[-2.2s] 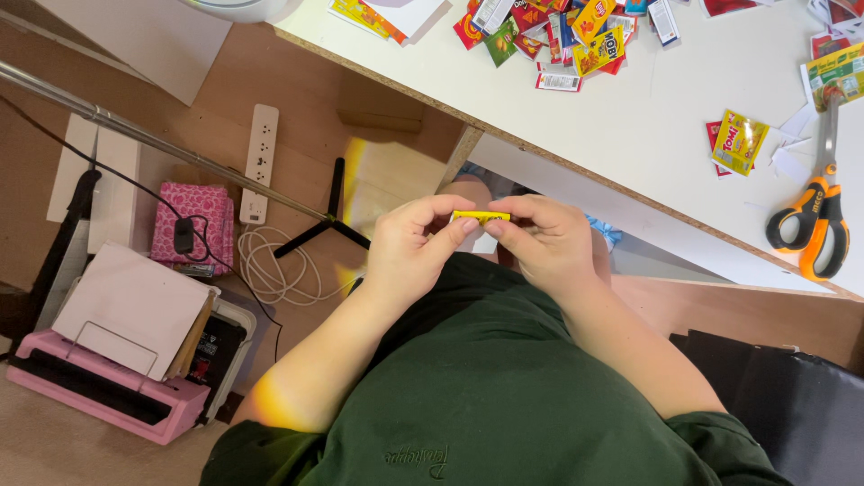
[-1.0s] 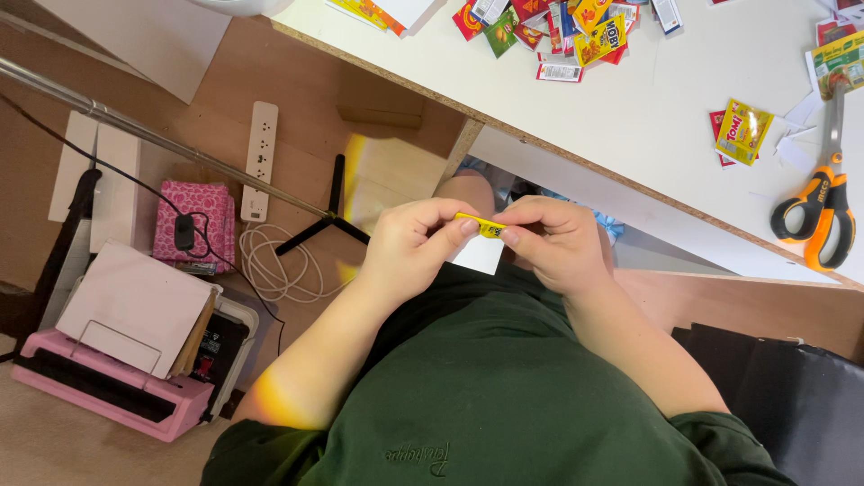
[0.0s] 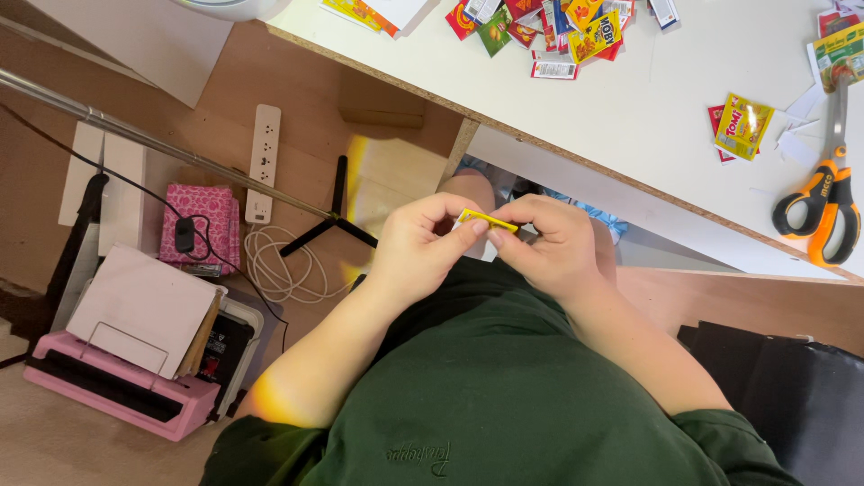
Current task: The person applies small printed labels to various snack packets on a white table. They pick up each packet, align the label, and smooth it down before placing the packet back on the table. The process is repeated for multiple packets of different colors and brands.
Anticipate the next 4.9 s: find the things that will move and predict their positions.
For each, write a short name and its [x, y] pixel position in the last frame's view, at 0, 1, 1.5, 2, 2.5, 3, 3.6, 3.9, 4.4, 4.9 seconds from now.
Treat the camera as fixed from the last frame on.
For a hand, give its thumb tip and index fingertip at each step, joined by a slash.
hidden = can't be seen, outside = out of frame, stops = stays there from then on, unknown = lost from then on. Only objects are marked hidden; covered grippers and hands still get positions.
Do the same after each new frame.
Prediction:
yellow Moby mini snack wrapper: [487, 223] [498, 243] [484, 236] [478, 240] [492, 237] [488, 216] [469, 202] [462, 209] [470, 215] [480, 225]
left hand: [485, 221]/[487, 214] [481, 221]/[479, 229] [460, 214]/[461, 224] [459, 206]/[470, 219] [463, 222]/[465, 227] [461, 210]/[463, 207] [468, 213]/[464, 210] [453, 201]/[458, 205] [460, 212]/[462, 218] [470, 218]/[470, 224]
right hand: [487, 230]/[489, 222] [491, 225]/[491, 232] [514, 211]/[511, 211] [494, 230]/[490, 215] [499, 212]/[495, 203] [535, 180]/[524, 170] [490, 215]/[500, 199] [481, 228]/[483, 195] [490, 217]/[492, 194] [498, 219]/[486, 213]

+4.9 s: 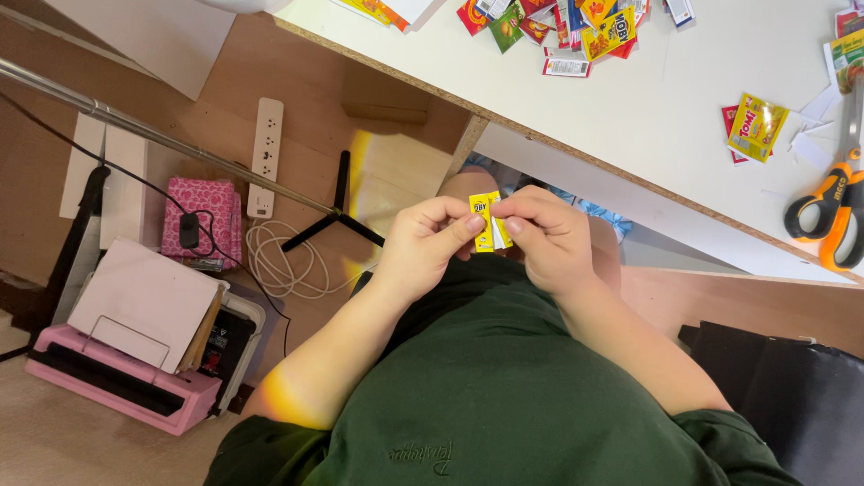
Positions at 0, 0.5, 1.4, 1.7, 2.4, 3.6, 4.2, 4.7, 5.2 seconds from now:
right hand: [507, 217]/[495, 211] [494, 226]/[501, 187] [497, 239]/[500, 197] [496, 242]/[501, 196] [504, 234]/[505, 193] [496, 240]/[497, 190] [480, 245]/[487, 179] [476, 247]/[484, 182] [474, 253]/[486, 184]

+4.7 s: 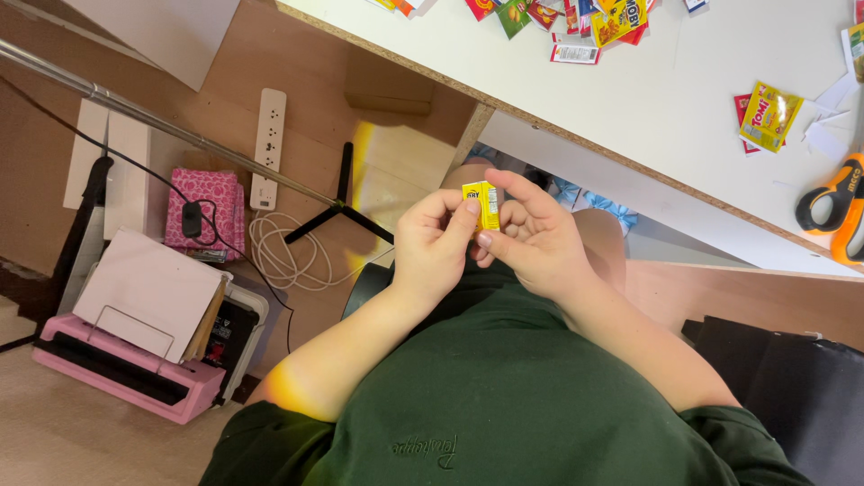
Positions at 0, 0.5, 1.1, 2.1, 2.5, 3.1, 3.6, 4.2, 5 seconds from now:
yellow Moby mini snack wrapper: [481, 207] [479, 207] [479, 208] [489, 214] [484, 209] [501, 201] [475, 224] [504, 223] [539, 203]
left hand: [473, 199]/[485, 213] [473, 199]/[483, 211] [473, 202]/[483, 214] [481, 200]/[489, 216] [473, 195]/[482, 207] [488, 214]/[480, 177] [486, 205]/[484, 205] [493, 217]/[495, 229] [475, 201]/[476, 213]
right hand: [480, 239]/[488, 173] [477, 245]/[490, 175] [475, 246]/[489, 174] [502, 187]/[497, 214] [495, 196]/[490, 228] [509, 188]/[507, 228] [487, 229]/[497, 246] [502, 196]/[506, 213] [560, 159]/[555, 184]

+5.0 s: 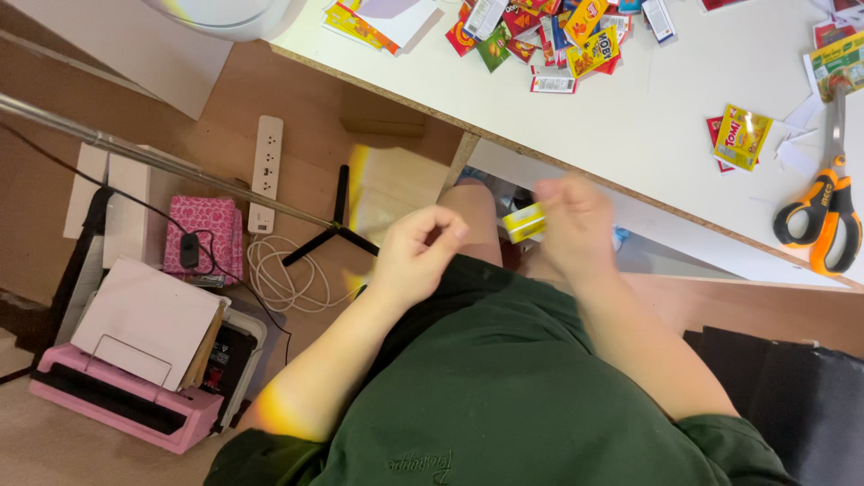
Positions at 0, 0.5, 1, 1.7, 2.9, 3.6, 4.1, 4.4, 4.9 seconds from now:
yellow Moby mini snack wrapper: [524, 223] [495, 230] [477, 214] [538, 87] [534, 79] stops
yellow Tomi mini snack wrapper: [741, 136] [741, 136] [741, 136] [741, 136] [753, 113] [508, 238] [489, 206] [494, 222] [500, 232]
left hand: [463, 223]/[464, 234] [480, 222]/[482, 234] [474, 228]/[474, 212] [435, 202]/[428, 177] [442, 202]/[440, 185] [494, 235]/[495, 218] [476, 212]/[468, 178] [494, 227]/[484, 189] [495, 233]/[492, 220]
right hand: [544, 179]/[540, 203] [506, 212]/[505, 213] [502, 217]/[504, 195] [563, 98]/[556, 101] [745, 138]/[759, 102] [521, 240]/[514, 192] [468, 240]/[492, 194] [495, 241]/[499, 204] [501, 247]/[502, 224]

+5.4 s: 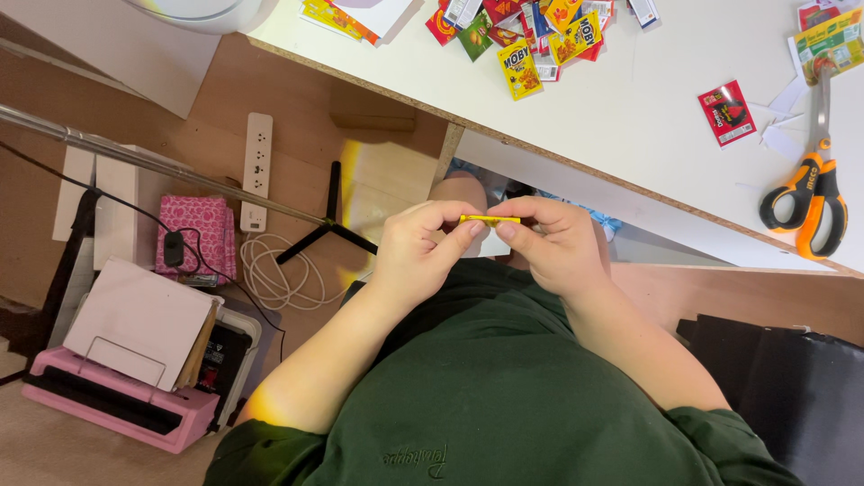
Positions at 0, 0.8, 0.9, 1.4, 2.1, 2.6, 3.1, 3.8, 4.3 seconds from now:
yellow Tomi mini snack wrapper: [489, 227] [490, 232] [490, 235] [517, 217] [476, 222] [478, 221] [471, 236] stops
left hand: [478, 222]/[478, 214] [477, 218]/[480, 221] [478, 224]/[480, 226] [461, 226]/[459, 231] [454, 206]/[455, 208] [455, 209]/[456, 211] [455, 225]/[464, 212] [456, 227]/[465, 205] [465, 218]/[471, 212]
right hand: [497, 226]/[494, 211] [499, 216]/[497, 219] [502, 212]/[497, 216] [542, 180]/[532, 194] [494, 239]/[496, 191] [453, 243]/[477, 185] [488, 226]/[496, 180] [494, 220]/[484, 220] [491, 225]/[480, 225]

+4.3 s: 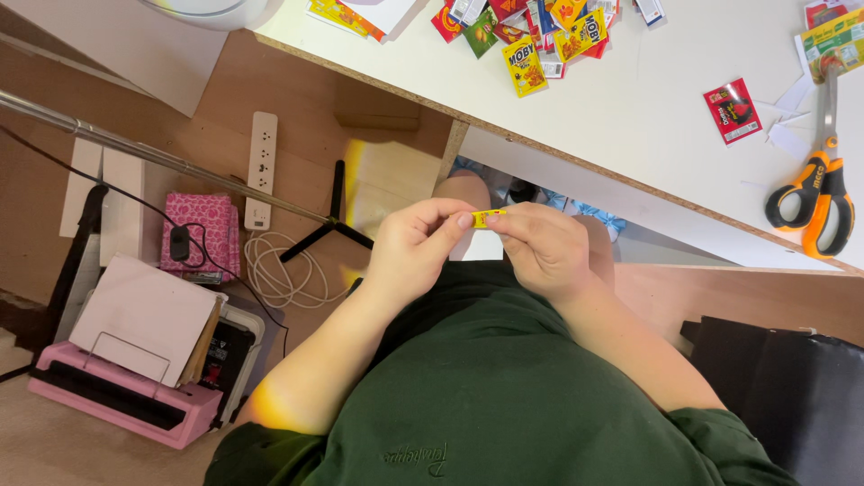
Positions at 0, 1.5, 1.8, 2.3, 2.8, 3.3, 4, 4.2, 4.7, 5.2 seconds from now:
yellow Tomi mini snack wrapper: [482, 232] [479, 240] [472, 254] [482, 252] [474, 258] [485, 205] [486, 212] [491, 215] [501, 226] [491, 224]
left hand: [470, 215]/[477, 209] [467, 223]/[468, 225] [473, 230]/[476, 232] [460, 237]/[457, 237] [463, 250]/[460, 230] [460, 201]/[460, 199] [471, 208]/[471, 208] [481, 212]/[480, 214] stops
right hand: [497, 221]/[486, 222] [493, 222]/[493, 223] [482, 232]/[484, 236] [492, 231]/[494, 234] [484, 240]/[485, 243] [491, 207]/[508, 172] [503, 219]/[505, 202] [503, 222]/[513, 204] [510, 227]/[518, 209] [502, 248]/[503, 191]

